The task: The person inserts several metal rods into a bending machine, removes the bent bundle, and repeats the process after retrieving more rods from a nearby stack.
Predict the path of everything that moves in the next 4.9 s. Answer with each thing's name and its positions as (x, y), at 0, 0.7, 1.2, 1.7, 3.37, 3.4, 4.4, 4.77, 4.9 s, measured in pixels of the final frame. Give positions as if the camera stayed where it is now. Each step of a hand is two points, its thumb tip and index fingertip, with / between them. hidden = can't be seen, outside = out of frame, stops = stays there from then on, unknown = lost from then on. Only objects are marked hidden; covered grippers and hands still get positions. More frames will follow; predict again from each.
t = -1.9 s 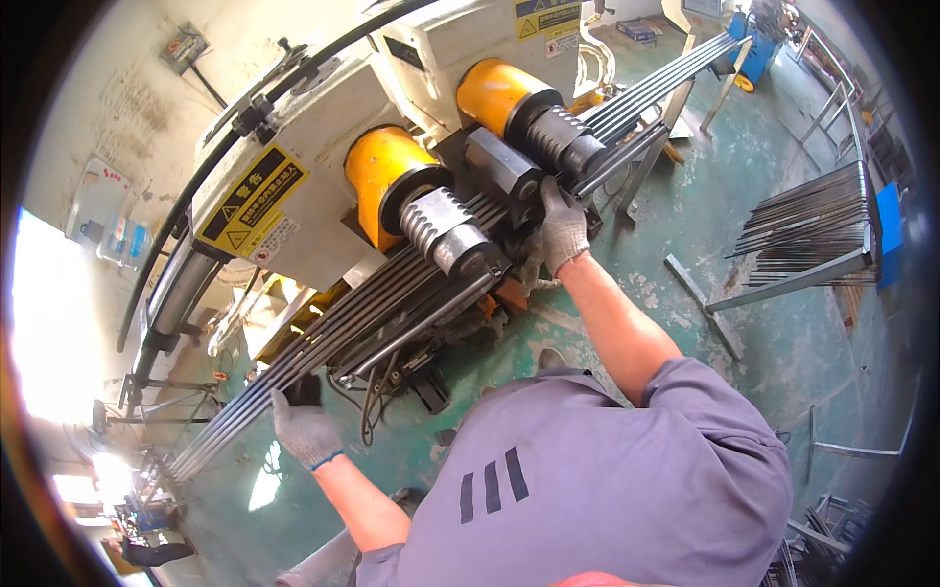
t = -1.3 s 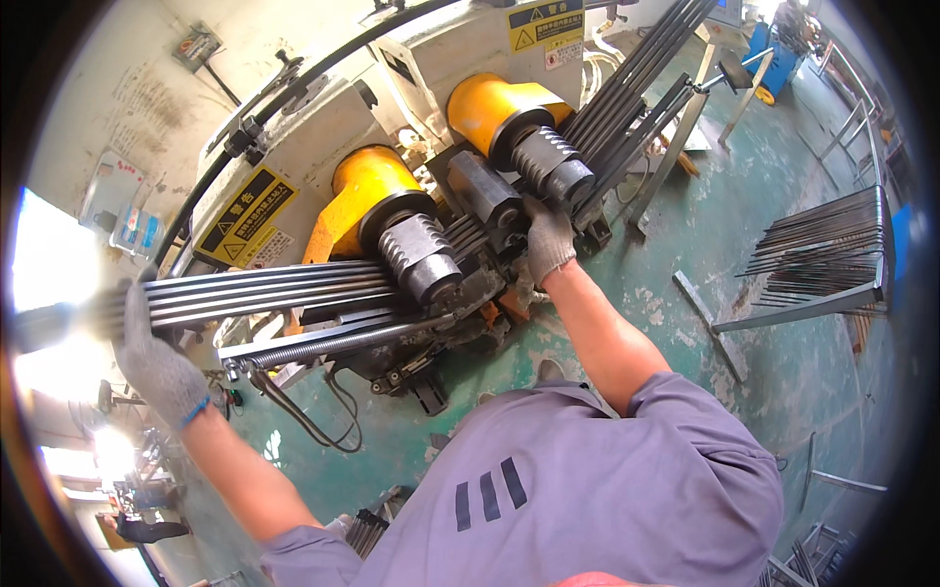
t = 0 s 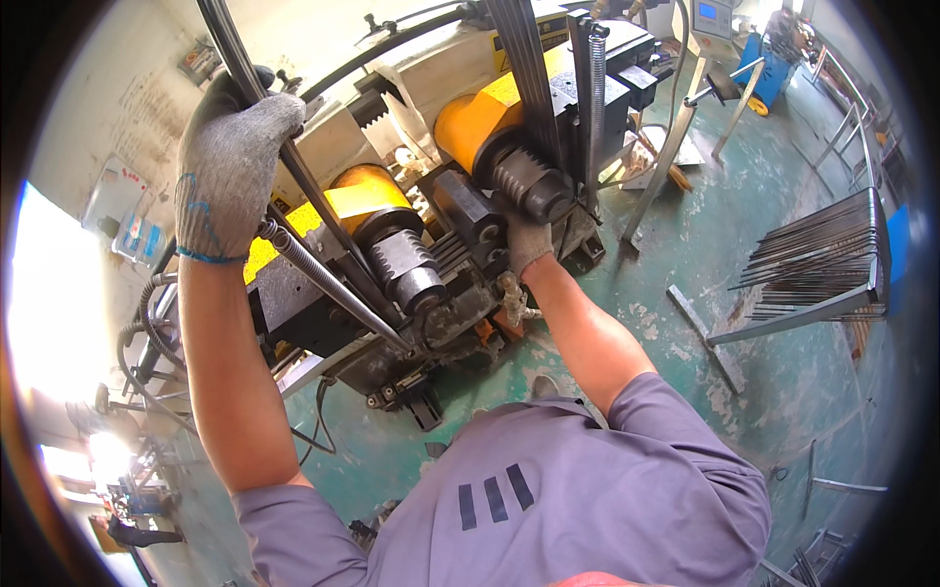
bundle of metal rods: (458, 252) (452, 256) (457, 258) (462, 260) (863, 345) (867, 343) (874, 204) hidden hidden
left hand: (290, 98)/(281, 88) (291, 77)/(282, 82) (236, 119)/(235, 103) (240, 121)/(232, 109) (673, 401)/(677, 377) (681, 398)/(686, 375) (803, 296)/(796, 296) (760, 354)/(757, 354) (757, 364)/(752, 365)
right hand: (496, 201)/(499, 192) (494, 202)/(499, 187) (498, 217)/(498, 207) (493, 217)/(493, 209) (862, 323)/(861, 325) (867, 322)/(867, 324) (884, 211)/(887, 215) (807, 324)/(810, 321) (769, 366)/(771, 362)

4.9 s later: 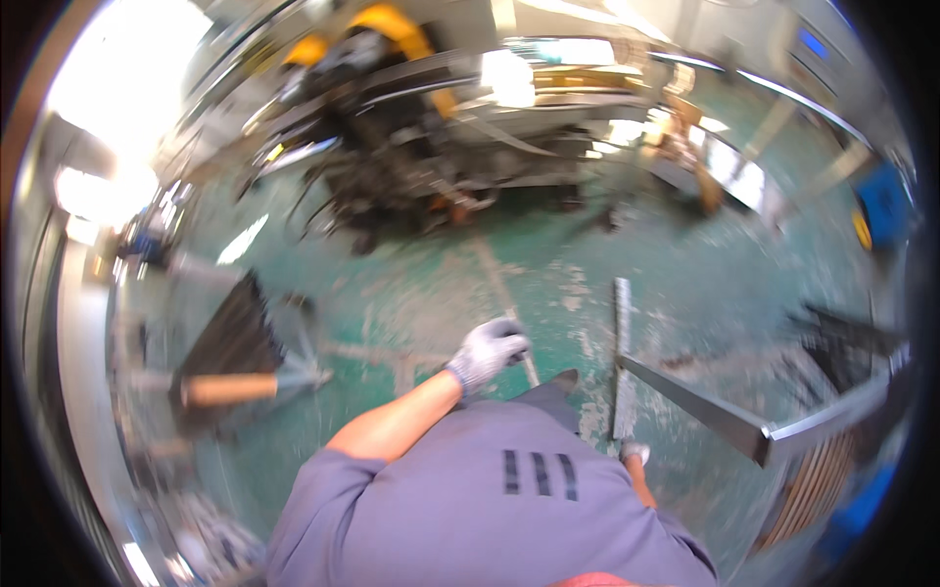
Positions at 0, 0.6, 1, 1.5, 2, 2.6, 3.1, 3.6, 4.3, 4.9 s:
bundle of metal rods: hidden hidden hidden hidden hidden (212, 351) (202, 340) (236, 330) (252, 224) (276, 159)
left hand: (522, 340)/(524, 341) (215, 359)/(213, 356) (185, 388)/(185, 393) (189, 384)/(188, 388) (188, 381)/(185, 384) (182, 375)/(181, 375) (233, 347)/(238, 348) (227, 324)/(229, 326) (202, 221)/(204, 218) (211, 179)/(215, 176)
right hand: (639, 429)/(647, 430) (519, 301)/(528, 302) (334, 295)/(337, 281) (247, 310)/(239, 286) (254, 314)/(257, 310) (247, 318)/(251, 310) (240, 318)/(251, 307) (324, 291)/(324, 288) (361, 200)/(373, 194) (384, 113)/(390, 120)

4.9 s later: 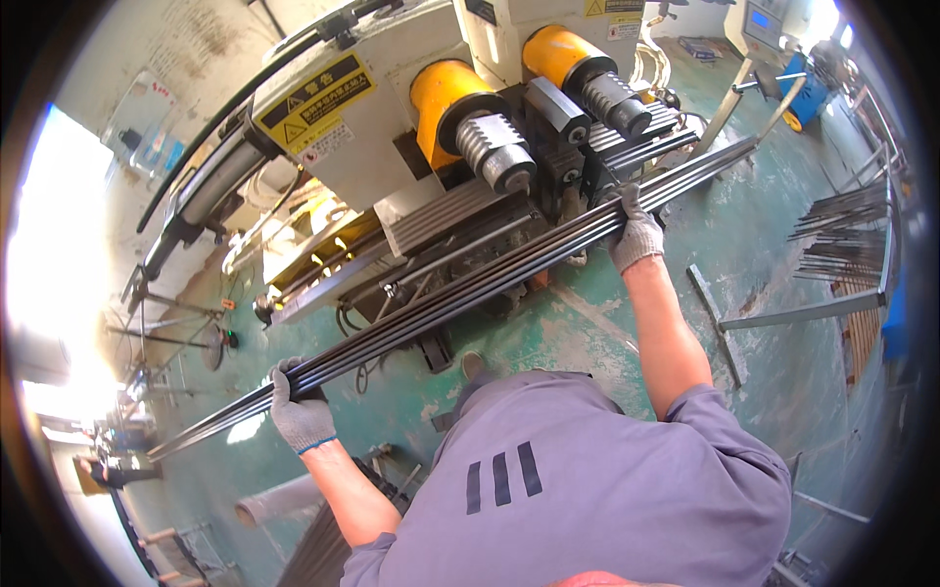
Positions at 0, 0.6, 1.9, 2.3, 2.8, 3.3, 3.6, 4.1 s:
bundle of metal rods: (463, 293) (495, 207) (485, 223) (462, 225) (406, 257) (386, 278) (367, 282) (360, 285)
left hand: (274, 374)/(279, 365) (314, 290)/(324, 286) (290, 299)/(299, 288) (357, 260)/(362, 257) (246, 353)/(256, 333) (195, 382)/(203, 377) (207, 383)/(215, 371) (211, 375)/(218, 363)
right hand: (634, 185)/(619, 193) (541, 188)/(545, 180) (582, 222)/(572, 230) (560, 234)/(554, 242) (596, 291)/(598, 300) (604, 340)/(604, 347) (592, 326)/(593, 330) (582, 338)/(583, 341)

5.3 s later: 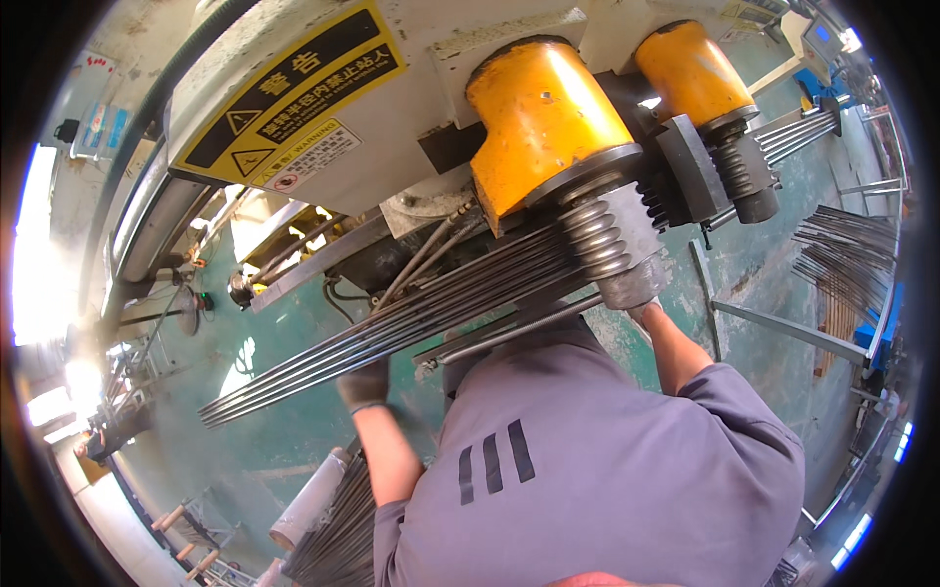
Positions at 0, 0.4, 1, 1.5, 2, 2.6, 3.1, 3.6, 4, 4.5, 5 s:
bundle of metal rods: (536, 264) (521, 241) (594, 206) (663, 186) (697, 208) (728, 229) (720, 224) (687, 219) (701, 236) (691, 240) (693, 236)
left hand: (377, 351)/(372, 337) (359, 316)/(368, 299) (344, 355)/(355, 330) (358, 315)/(361, 259) (584, 238)/(501, 95) unknown
right hand: (611, 295)/(616, 291) (615, 281)/(613, 284) (682, 224)/(673, 213) (674, 180)/(646, 173) (683, 178)/(660, 164) (719, 174)/(715, 144) (714, 171)/(714, 143) (676, 155)/(675, 137) (676, 156)/(674, 138) (654, 167)/(647, 148) (655, 165)/(652, 148)

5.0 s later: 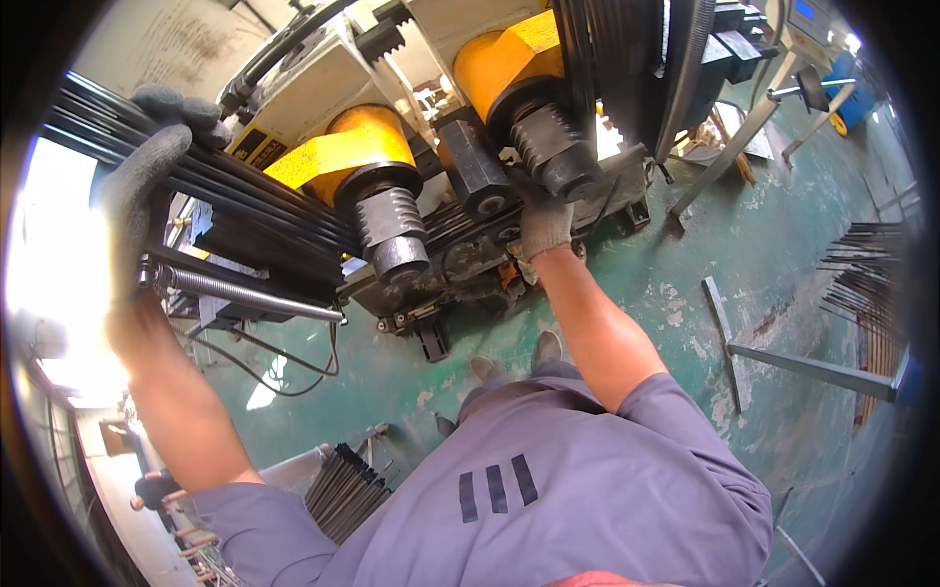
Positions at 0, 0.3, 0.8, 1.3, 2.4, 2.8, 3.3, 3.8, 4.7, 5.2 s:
bundle of metal rods: (458, 225) (460, 226) (466, 227) (637, 343) (891, 342) hidden hidden hidden hidden hidden
left hand: (180, 135)/(187, 102) (178, 133)/(185, 103) (182, 138)/(183, 104) (257, 430)/(272, 403) (765, 403)/(764, 391) (617, 468)/(611, 460) outside outside outside outside
right hand: (511, 177)/(522, 163) (507, 182)/(522, 168) (507, 179)/(510, 171) (627, 281)/(626, 278) (908, 313)/(907, 313) (795, 371)/(803, 365) (603, 395)/(603, 376) (405, 488)/(385, 473) (376, 496)/(372, 484) (356, 512)/(363, 503)

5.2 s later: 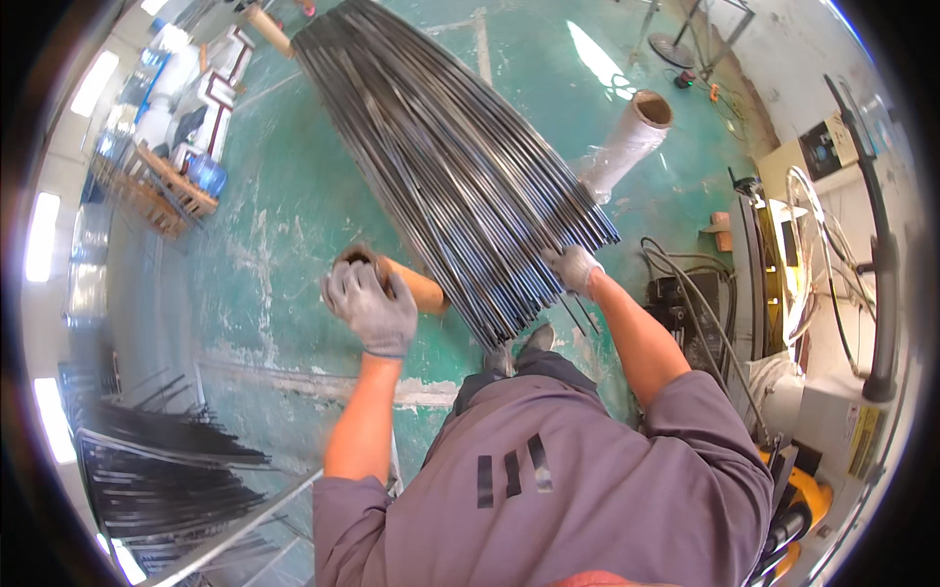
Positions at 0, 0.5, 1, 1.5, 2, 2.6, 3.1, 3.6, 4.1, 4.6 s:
bundle of metal rods: (455, 161) (515, 253) (572, 384) (710, 481) (740, 498) (766, 489) (761, 489) (764, 484) (751, 476) (764, 477)
left hand: (392, 275)/(375, 272) (513, 304)/(516, 296) (569, 324)/(567, 338) (749, 442)/(751, 435) (799, 368)/(807, 360) (807, 324)/(815, 320) (795, 351)/(801, 350) (804, 329)/(804, 340) (806, 333)/(806, 344) (802, 387)/(798, 394)
right hand: (543, 256)/(556, 272) (626, 504)/(639, 504) (633, 542)/(633, 542) (680, 548)/(686, 542) outside (740, 543)/(741, 542) (744, 522)/(746, 518) (742, 524)/(748, 519) (703, 547)/(699, 538) (701, 525)/(696, 518)

